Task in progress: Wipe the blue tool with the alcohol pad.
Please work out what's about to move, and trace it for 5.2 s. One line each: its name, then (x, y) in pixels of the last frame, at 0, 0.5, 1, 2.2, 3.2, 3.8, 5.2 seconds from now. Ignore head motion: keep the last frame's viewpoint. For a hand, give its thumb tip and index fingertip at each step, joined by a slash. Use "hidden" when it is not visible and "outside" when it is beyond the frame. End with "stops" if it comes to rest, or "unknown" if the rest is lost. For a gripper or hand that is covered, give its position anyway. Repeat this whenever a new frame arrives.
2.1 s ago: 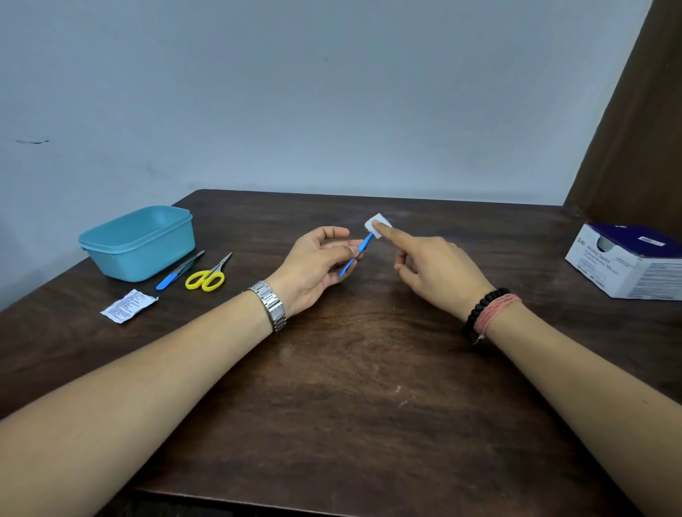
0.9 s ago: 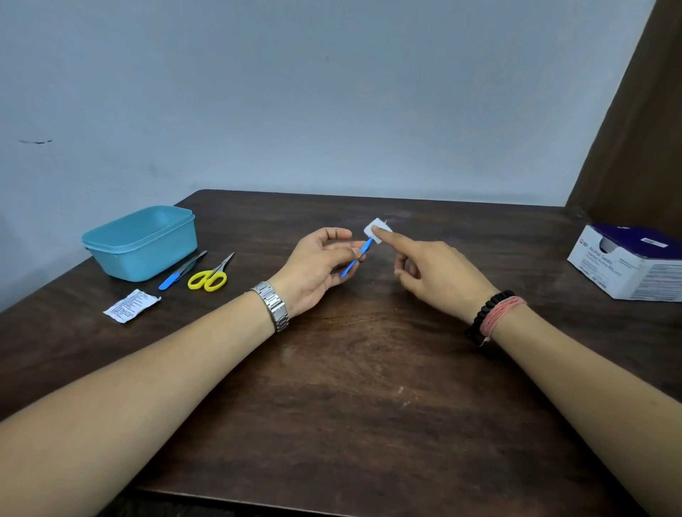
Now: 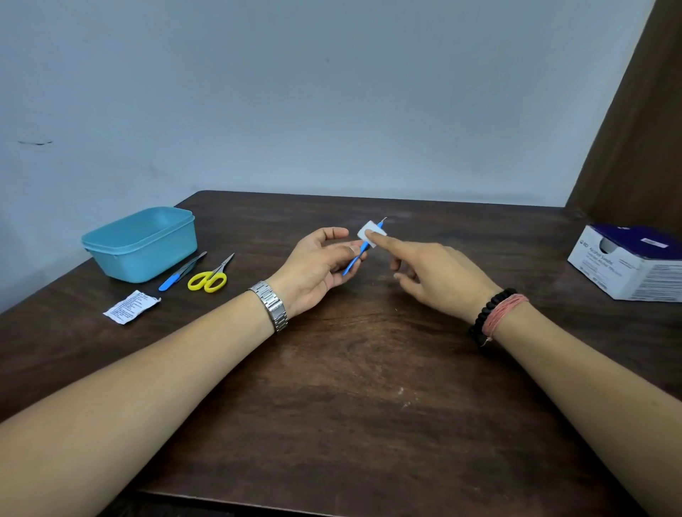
blue plastic cuticle tool: (363, 247) (364, 246) (364, 246) (356, 237) (346, 225) (343, 221) (361, 227)
white alcohol pad: (371, 232) (380, 223) (379, 224) (354, 230) (357, 236) (358, 234) (386, 231)
left hand: (359, 249)/(350, 233) (360, 248)/(350, 231) (361, 247)/(352, 231) (357, 243)/(363, 221) (340, 225)/(345, 215) (336, 218)/(339, 211) (350, 221)/(350, 223)
right hand: (400, 271)/(366, 225) (399, 259)/(376, 215) (397, 257)/(378, 215) (378, 269)/(354, 227) (385, 272)/(354, 233) (386, 269)/(356, 230) (384, 236)/(379, 225)

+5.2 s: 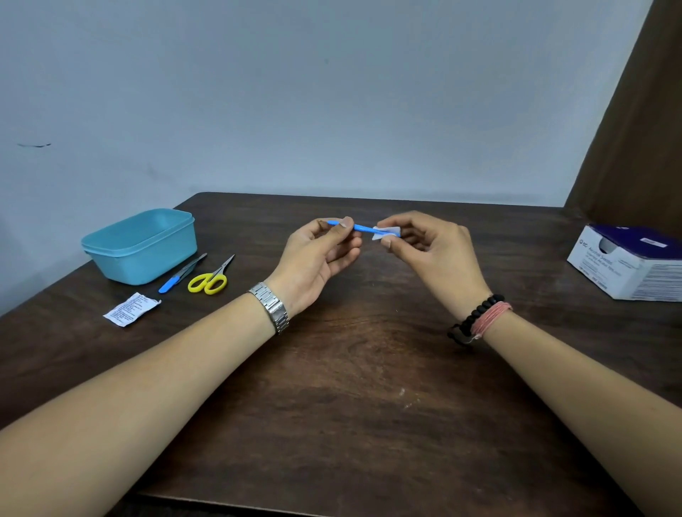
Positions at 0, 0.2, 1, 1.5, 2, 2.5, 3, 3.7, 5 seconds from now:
blue plastic cuticle tool: (361, 228) (374, 235) (365, 229) (365, 228) (377, 237) (381, 233) (389, 229) (394, 227) (396, 235)
white alcohol pad: (387, 232) (388, 235) (394, 232) (398, 230) (394, 235) (393, 228) (396, 222) (390, 230) (412, 215)
left hand: (350, 223)/(351, 225) (362, 233)/(360, 232) (353, 228)/(353, 226) (348, 225)/(351, 227) (359, 234)/(365, 241) (363, 232)/(370, 243) (370, 233)/(374, 262) (375, 237)/(377, 269) (379, 243)/(378, 272)
right hand: (384, 237)/(380, 227) (384, 239)/(381, 233) (389, 237)/(386, 231) (394, 235)/(392, 230) (391, 238)/(388, 232) (388, 236)/(386, 229) (395, 227)/(390, 218) (389, 232)/(381, 229) (412, 214)/(405, 208)

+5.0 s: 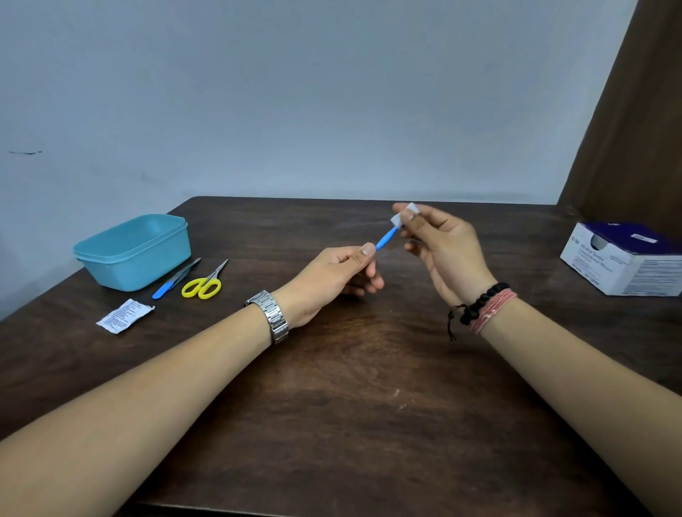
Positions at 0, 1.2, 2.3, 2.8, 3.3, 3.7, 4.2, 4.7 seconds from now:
blue plastic cuticle tool: (388, 236) (391, 230) (364, 251) (349, 235) (348, 234) (338, 227) (356, 242) (362, 244)
white alcohol pad: (404, 215) (397, 220) (362, 266) (364, 271) (367, 267) (367, 267) (365, 263) (370, 258)
left hand: (372, 244)/(371, 273) (376, 249)/(384, 272) (361, 236)/(370, 240) (340, 223)/(349, 221) (349, 225)/(348, 222) (335, 216)/(336, 217) (352, 236)/(359, 225) (356, 238)/(365, 226)
right hand: (404, 214)/(397, 209) (398, 217)/(387, 216) (355, 263)/(348, 270) (357, 269)/(350, 277) (360, 264)/(353, 276) (362, 262)/(354, 274) (367, 257)/(354, 266) (371, 252)/(365, 256)

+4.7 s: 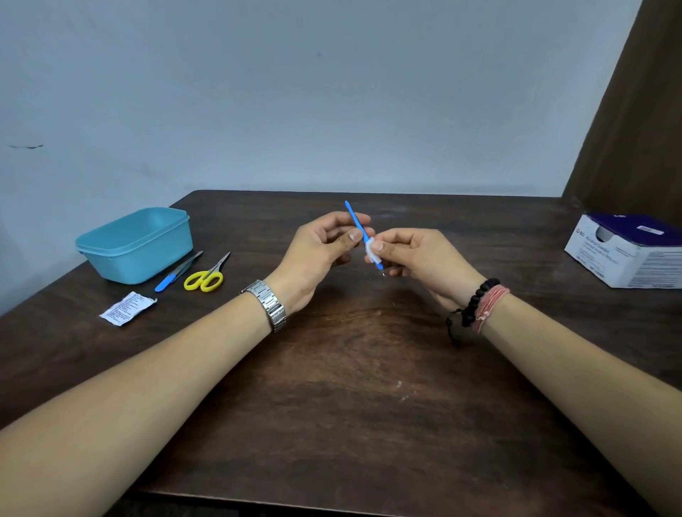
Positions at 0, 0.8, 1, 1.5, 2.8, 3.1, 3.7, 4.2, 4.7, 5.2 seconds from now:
blue plastic cuticle tool: (364, 237) (354, 233) (354, 231) (352, 228) (373, 228) (384, 228) (391, 219) stops
white alcohol pad: (372, 250) (363, 257) (364, 253) (364, 254) (380, 244) (380, 244) (389, 219) (388, 222) (379, 238) (388, 224)
left hand: (358, 230)/(367, 218) (355, 226)/(357, 222) (358, 223)/(355, 226) (355, 222)/(357, 223) (359, 245)/(385, 227) (366, 240)/(371, 229) (370, 241)/(369, 240) (370, 244)/(368, 241) stops
right hand: (373, 244)/(367, 248) (366, 250)/(355, 261) (363, 252)/(355, 262) (364, 252)/(354, 262) (379, 243)/(384, 243) (383, 238)/(380, 237) (388, 220)/(383, 217) (387, 222)/(381, 219) (376, 240)/(371, 236) (384, 227)/(380, 221)

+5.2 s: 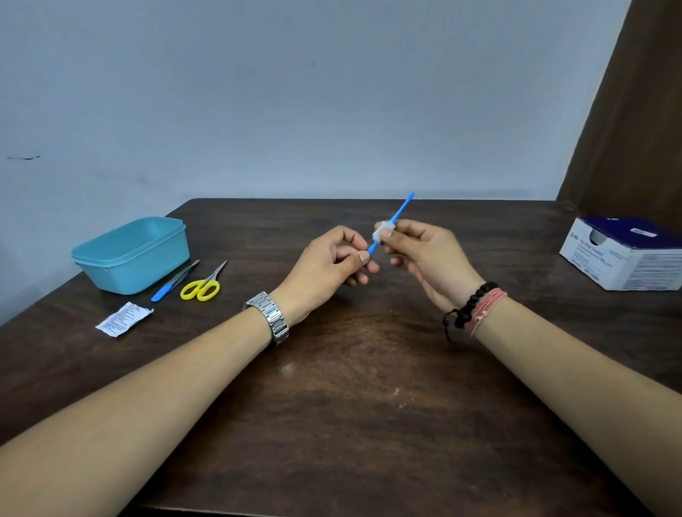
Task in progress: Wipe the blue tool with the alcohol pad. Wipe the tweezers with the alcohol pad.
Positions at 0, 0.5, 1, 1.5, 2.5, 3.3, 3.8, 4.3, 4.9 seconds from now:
blue plastic cuticle tool: (387, 228) (387, 234) (390, 237) (380, 234) (185, 184) hidden hidden hidden hidden
white alcohol pad: (384, 230) (403, 212) (407, 214) (371, 251) (348, 270) (350, 274) (348, 275) (352, 272) (390, 237)
metal tweezers: (181, 276) (181, 276) (181, 276) (181, 276) (181, 276) (181, 276) (193, 258) (204, 240) (359, 224)
left hand: (365, 254)/(363, 252) (368, 257)/(364, 254) (368, 259)/(365, 256) (360, 237)/(362, 230) (187, 190)/(187, 181) (162, 222)/(160, 222) (170, 260)/(175, 257) (190, 249)/(199, 241) (348, 236)/(356, 235)
right hand: (380, 234)/(376, 228) (402, 210)/(397, 207) (407, 212)/(402, 209) (368, 248)/(363, 255) (354, 268)/(347, 266) (352, 271)/(348, 267) (352, 272)/(348, 269) (356, 265)/(353, 265) (394, 239)/(392, 234)

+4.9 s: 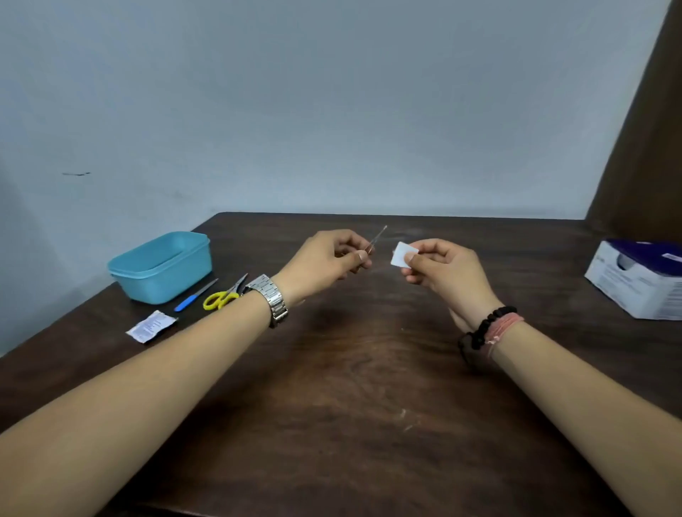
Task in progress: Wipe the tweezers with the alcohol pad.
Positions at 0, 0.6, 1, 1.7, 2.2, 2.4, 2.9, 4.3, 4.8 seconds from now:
white alcohol pad: (404, 255) (394, 254) (398, 253) (401, 250) (403, 248) (390, 261) (395, 251) (402, 244) (396, 250)
metal tweezers: (373, 242) (391, 261) (391, 266) stops
left hand: (362, 253)/(370, 252) (385, 278)/(382, 271) (390, 284)/(383, 274) (390, 286)/(383, 279) (388, 285)/(382, 278) (384, 282)/(380, 278) (383, 279)/(387, 278) (381, 278)/(394, 285) (381, 278)/(393, 285)
right hand: (408, 257)/(406, 252) (396, 261)/(393, 254) (398, 256)/(396, 256) (402, 251)/(401, 250) (403, 249)/(402, 247) (391, 262)/(390, 260) (396, 253)/(396, 248) (403, 247)/(401, 243) (397, 251)/(391, 250)

